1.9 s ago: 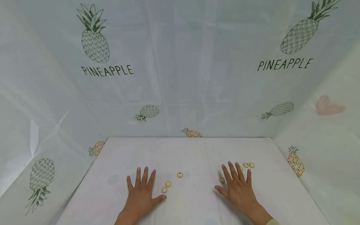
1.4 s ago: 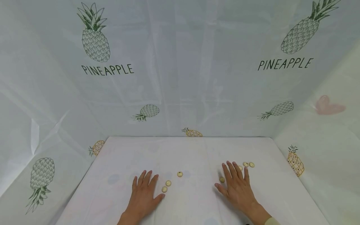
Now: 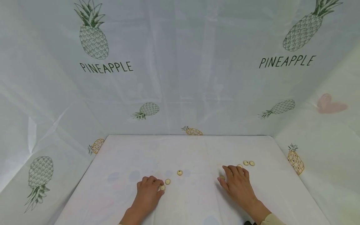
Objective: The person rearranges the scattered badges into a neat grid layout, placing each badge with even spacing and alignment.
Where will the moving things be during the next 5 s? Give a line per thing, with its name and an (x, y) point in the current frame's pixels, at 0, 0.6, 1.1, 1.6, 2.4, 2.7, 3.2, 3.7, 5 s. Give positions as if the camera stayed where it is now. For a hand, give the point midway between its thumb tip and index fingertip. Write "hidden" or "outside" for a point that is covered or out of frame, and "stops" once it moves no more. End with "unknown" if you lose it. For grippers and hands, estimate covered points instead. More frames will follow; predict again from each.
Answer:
round wooden badge: (222, 177) (222, 177) (221, 177) (221, 176) (221, 176) (221, 175) (218, 173) (213, 160) (205, 154)
right hand: (223, 175) (229, 178) (225, 180) (224, 180) (224, 180) (224, 179) (222, 175) (216, 163) (208, 157)

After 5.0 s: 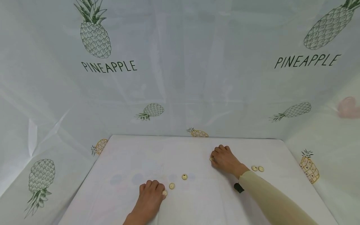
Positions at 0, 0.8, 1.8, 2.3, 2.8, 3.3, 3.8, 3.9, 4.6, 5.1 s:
right hand: (215, 162) (216, 162) (214, 161) (216, 160) (227, 162) (237, 176) (242, 192) (242, 193) (239, 192) (239, 193)

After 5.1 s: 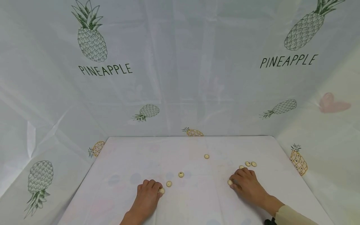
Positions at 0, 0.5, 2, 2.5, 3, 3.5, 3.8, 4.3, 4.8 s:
round wooden badge: (231, 182) (230, 182) (219, 173) (216, 170) (212, 159) (204, 155) (201, 156) (197, 155) (195, 156)
right hand: (232, 187) (233, 187) (223, 175) (220, 171) (216, 161) (208, 158) (204, 158) (200, 158) (198, 159)

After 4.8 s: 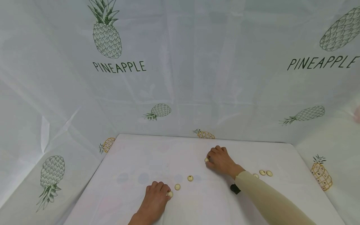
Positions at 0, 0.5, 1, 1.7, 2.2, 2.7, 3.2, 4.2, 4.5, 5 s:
round wooden badge: hidden hidden hidden (257, 183) (256, 183) (254, 183) (255, 183) (252, 182) (249, 181) (239, 176)
right hand: (209, 163) (210, 162) (226, 160) (263, 176) (261, 185) (258, 187) (258, 188) (257, 185) (254, 183) (244, 179)

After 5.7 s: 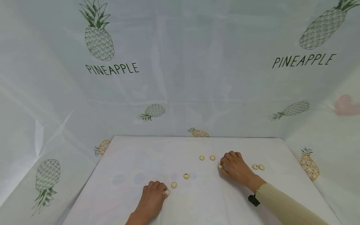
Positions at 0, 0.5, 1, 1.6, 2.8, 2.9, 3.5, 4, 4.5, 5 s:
round wooden badge: (220, 166) (212, 159) (201, 157) (191, 157) stops
right hand: (224, 168) (215, 162) (205, 159) (192, 159) (191, 160) (192, 159) (200, 158) (221, 163) (254, 167) (256, 174)

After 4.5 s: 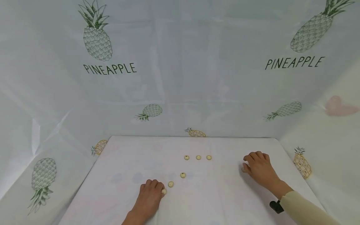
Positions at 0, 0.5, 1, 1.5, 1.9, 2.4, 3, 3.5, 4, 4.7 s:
round wooden badge: (244, 169) (244, 169) (243, 168) (243, 168) (243, 168) (242, 168) (238, 168) (229, 167) (217, 167) (211, 166)
right hand: (248, 166) (251, 172) (248, 172) (246, 172) (246, 172) (246, 172) (244, 169) (234, 169) (221, 169) (214, 169)

